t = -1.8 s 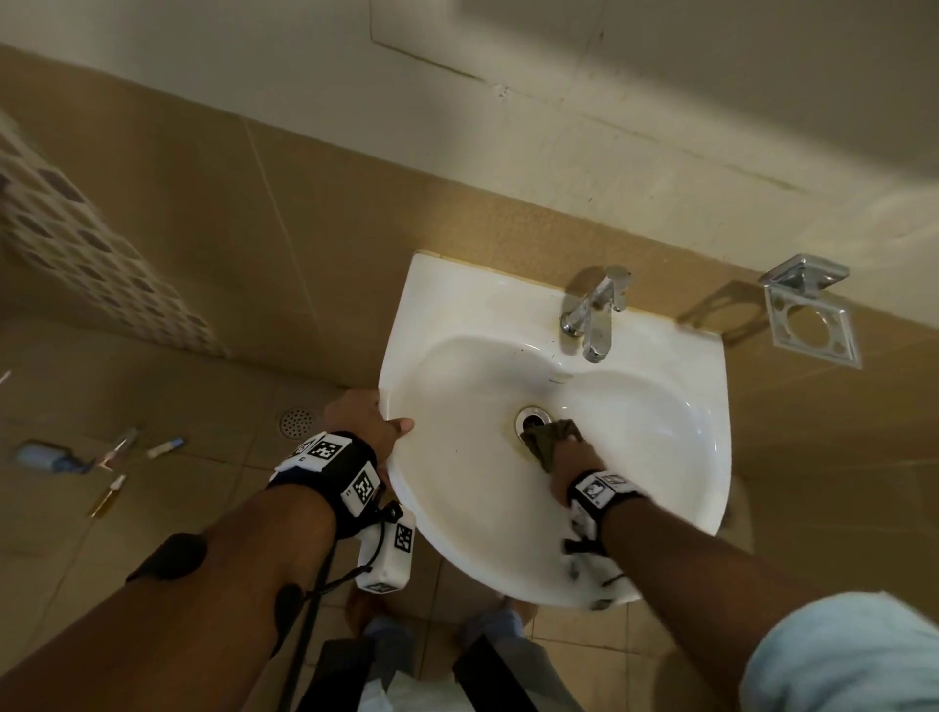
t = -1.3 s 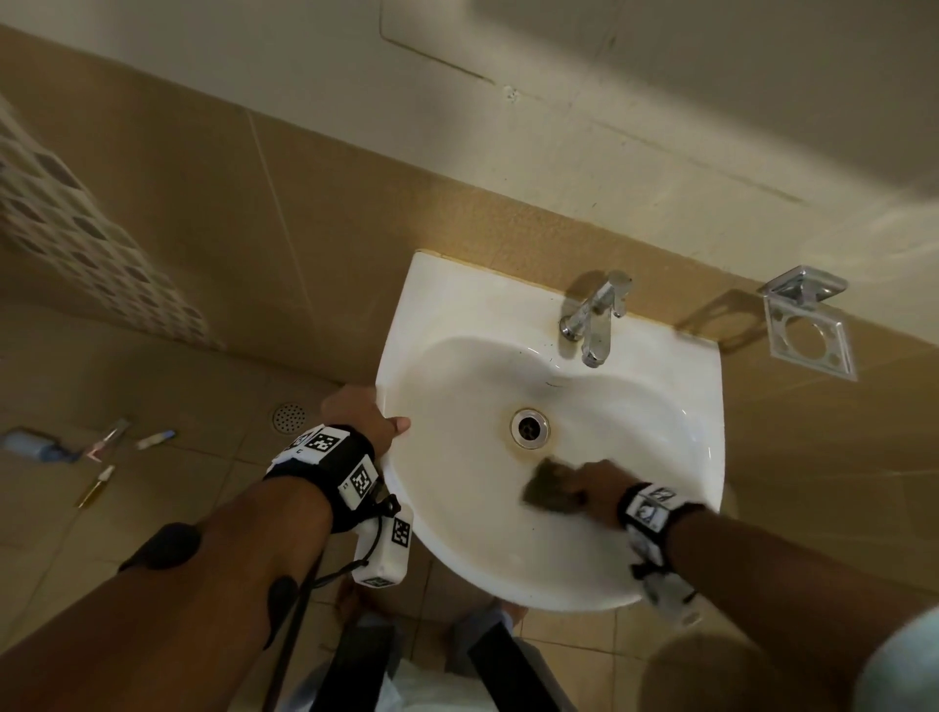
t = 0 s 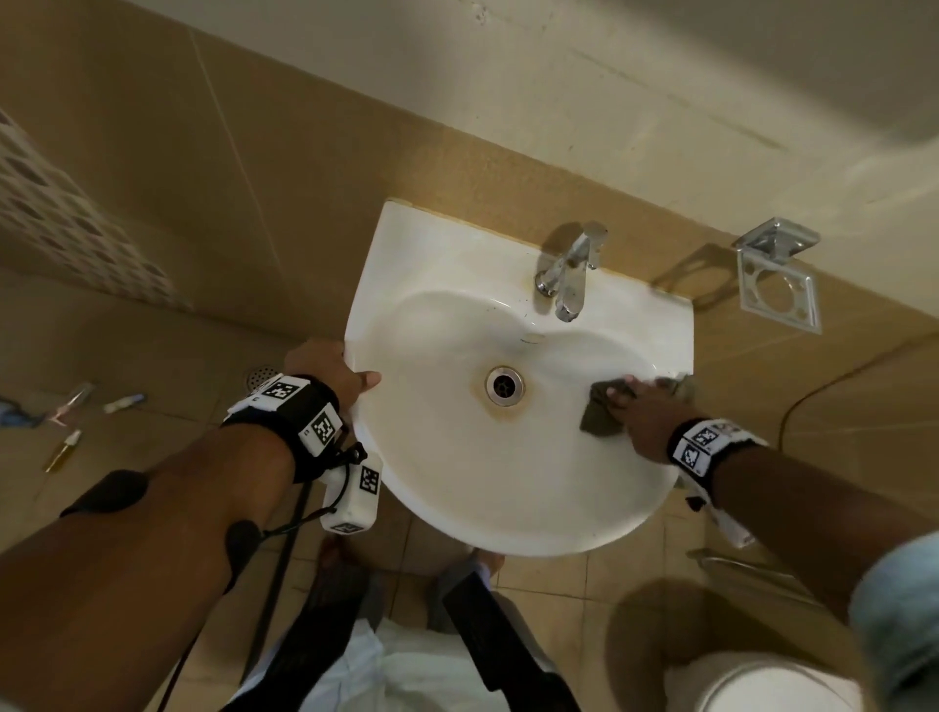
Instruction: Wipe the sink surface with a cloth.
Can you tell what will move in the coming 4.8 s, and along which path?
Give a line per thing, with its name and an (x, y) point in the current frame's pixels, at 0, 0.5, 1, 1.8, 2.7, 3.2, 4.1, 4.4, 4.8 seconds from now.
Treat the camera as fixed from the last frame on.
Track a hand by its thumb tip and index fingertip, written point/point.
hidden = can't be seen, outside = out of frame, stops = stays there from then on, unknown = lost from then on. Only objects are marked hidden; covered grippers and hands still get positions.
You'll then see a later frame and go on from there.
olive green cloth: (605, 407) (491, 535) (411, 471) (570, 404) (536, 529) (285, 506) (490, 313) (486, 260) (500, 280)
left hand: (378, 373)/(352, 370) (380, 373)/(351, 371) (379, 374)/(353, 371) (372, 374)/(340, 368) (350, 398)/(341, 397) (169, 412)/(194, 435) (348, 398)/(356, 316) (352, 389)/(355, 314) (350, 386)/(352, 312)
right hand: (629, 424)/(606, 389) (500, 539)/(478, 502) (408, 517)/(420, 456) (598, 419)/(577, 398) (569, 561)/(538, 520) (310, 484)/(255, 472) (511, 344)/(495, 304) (510, 312)/(491, 263) (523, 357)/(503, 297)

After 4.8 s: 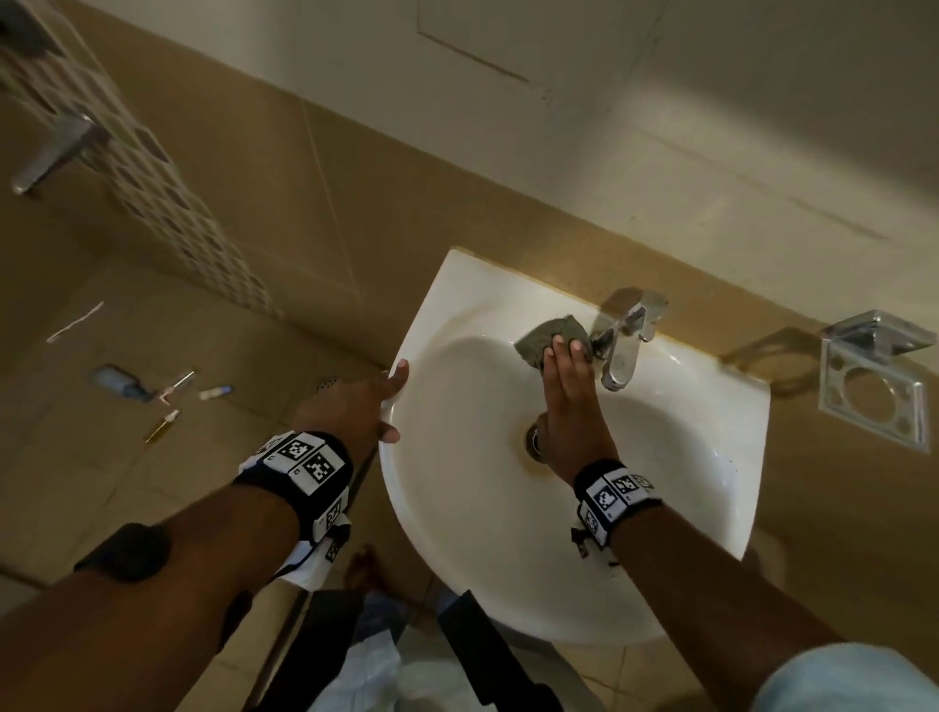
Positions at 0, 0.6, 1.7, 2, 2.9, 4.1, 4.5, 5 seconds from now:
olive green cloth: (552, 338) (520, 322) (463, 335) (510, 305) (454, 357) (736, 576) (582, 508) (463, 494)
left hand: (388, 422)/(402, 352) (387, 415)/(405, 349) (391, 426)/(405, 354) (389, 426)/(403, 354) (248, 467)/(253, 442) (412, 606)/(404, 543) (347, 540)/(352, 487) (277, 477)/(297, 434)
right hand: (566, 419)/(552, 355) (555, 380)/(525, 325) (459, 345)/(475, 331) (522, 323)/(522, 293) (460, 376)/(453, 348) (738, 596)/(728, 592) (589, 514)/(580, 504) (472, 494)/(465, 494)

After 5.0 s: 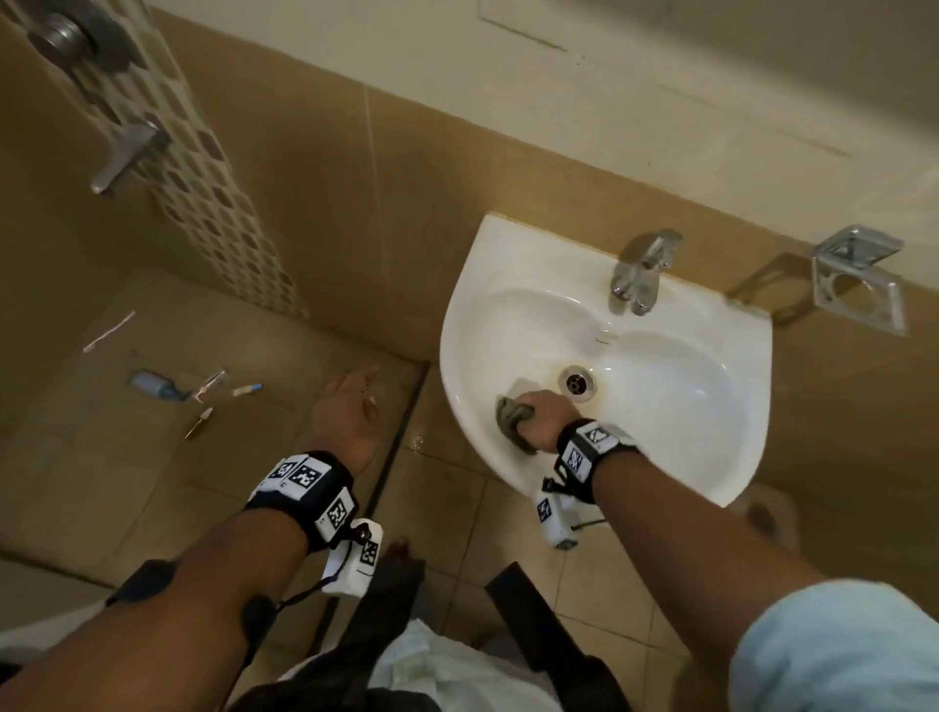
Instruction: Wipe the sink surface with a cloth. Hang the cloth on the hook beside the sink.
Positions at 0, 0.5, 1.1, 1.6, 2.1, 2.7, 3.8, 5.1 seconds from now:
olive green cloth: (514, 420) (612, 520) (831, 484) (913, 504) outside outside outside (868, 292)
left hand: (365, 399)/(375, 366) (524, 361)/(545, 335) (835, 509)/(835, 434) (919, 464)/(897, 456) outside/(927, 373) outside outside/(898, 311) (833, 259)/(816, 227)
right hand: (523, 417)/(515, 421) (619, 543)/(599, 510) (841, 527)/(817, 458) (927, 504)/(890, 475) outside outside outside (918, 280)/(938, 254)

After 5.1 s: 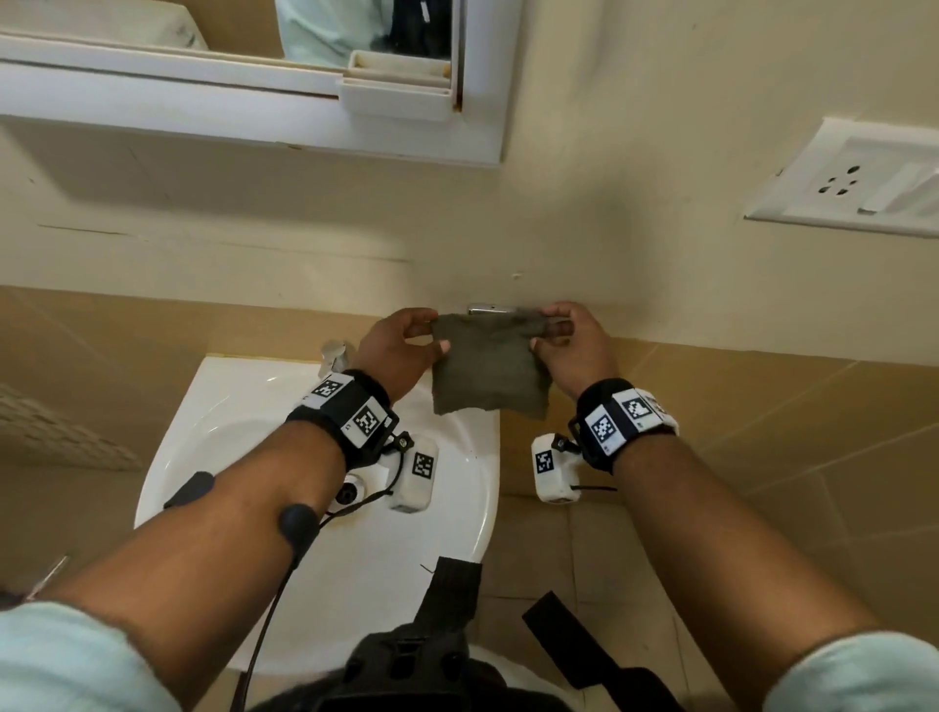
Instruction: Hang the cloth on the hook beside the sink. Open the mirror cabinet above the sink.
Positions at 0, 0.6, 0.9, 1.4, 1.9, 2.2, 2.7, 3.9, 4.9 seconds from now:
olive green cloth: (490, 361) (485, 368) (472, 379) (472, 379) (472, 379) (472, 379) hidden hidden hidden
white mirrored cabinet door: (242, 32) (242, 32) (242, 32) outside hidden hidden hidden hidden hidden
left hand: (445, 341)/(434, 314) (444, 331)/(437, 281) (436, 238)/(412, 128) (390, 290)/(358, 97) unknown
right hand: (533, 339)/(544, 312) (509, 360)/(517, 288) (488, 300)/(523, 215) (419, 128)/outside unknown

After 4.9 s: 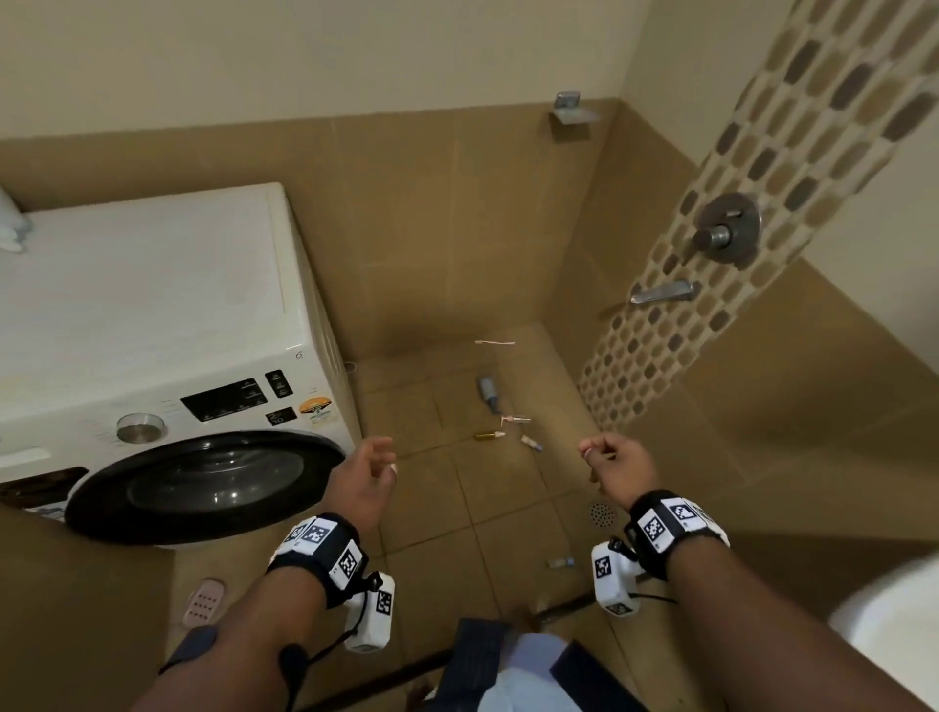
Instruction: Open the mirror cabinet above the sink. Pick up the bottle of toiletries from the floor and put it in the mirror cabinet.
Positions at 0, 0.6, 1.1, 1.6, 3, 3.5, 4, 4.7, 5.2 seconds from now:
yellow spray bottle with white cap: (489, 435) (489, 435) (489, 435) (489, 435) (468, 426) (468, 421) (500, 311) (553, 200) (617, 254)
clear bottle with pink pump: (515, 420) (515, 420) (515, 420) (515, 420) (515, 418) (522, 412) (545, 316) (621, 226) (694, 307)
left hand: (390, 466)/(391, 444) (427, 355)/(428, 348) (475, 343)/(478, 342) (493, 379)/(494, 379) (475, 430)/(468, 428) (473, 421)/(473, 420) (489, 285)/(509, 307) (555, 143)/(567, 188) (627, 195)/(640, 240)
right hand: (590, 455)/(579, 455) (593, 382)/(584, 380) (613, 401)/(606, 400) (554, 433)/(548, 432) (517, 420)/(516, 411) (516, 408)/(519, 406) (551, 298)/(543, 302) (656, 191)/(630, 205) (739, 282)/(691, 279)

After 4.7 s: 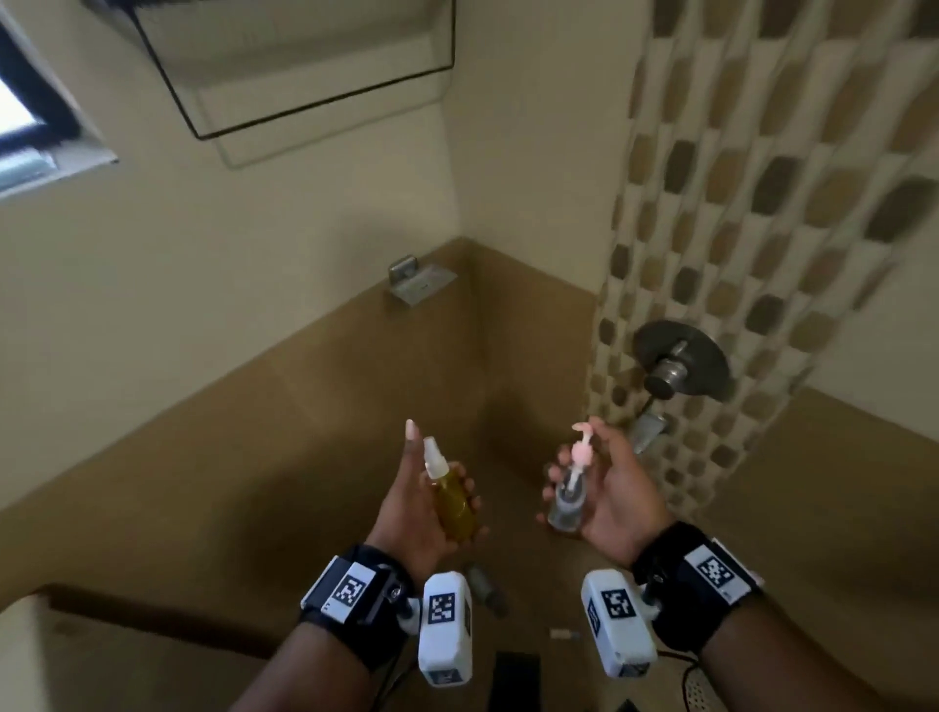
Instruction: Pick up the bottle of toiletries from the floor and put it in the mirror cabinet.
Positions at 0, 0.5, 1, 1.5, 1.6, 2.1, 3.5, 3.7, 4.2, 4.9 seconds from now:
yellow spray bottle with white cap: (449, 496) (609, 608) outside hidden hidden hidden hidden hidden hidden hidden
clear bottle with pink pump: (571, 492) outside hidden hidden hidden hidden hidden hidden hidden hidden
left hand: (410, 425)/(460, 470) (572, 515)/(643, 599) outside unknown
right hand: (592, 418)/(568, 459) (914, 695)/(804, 698) unknown

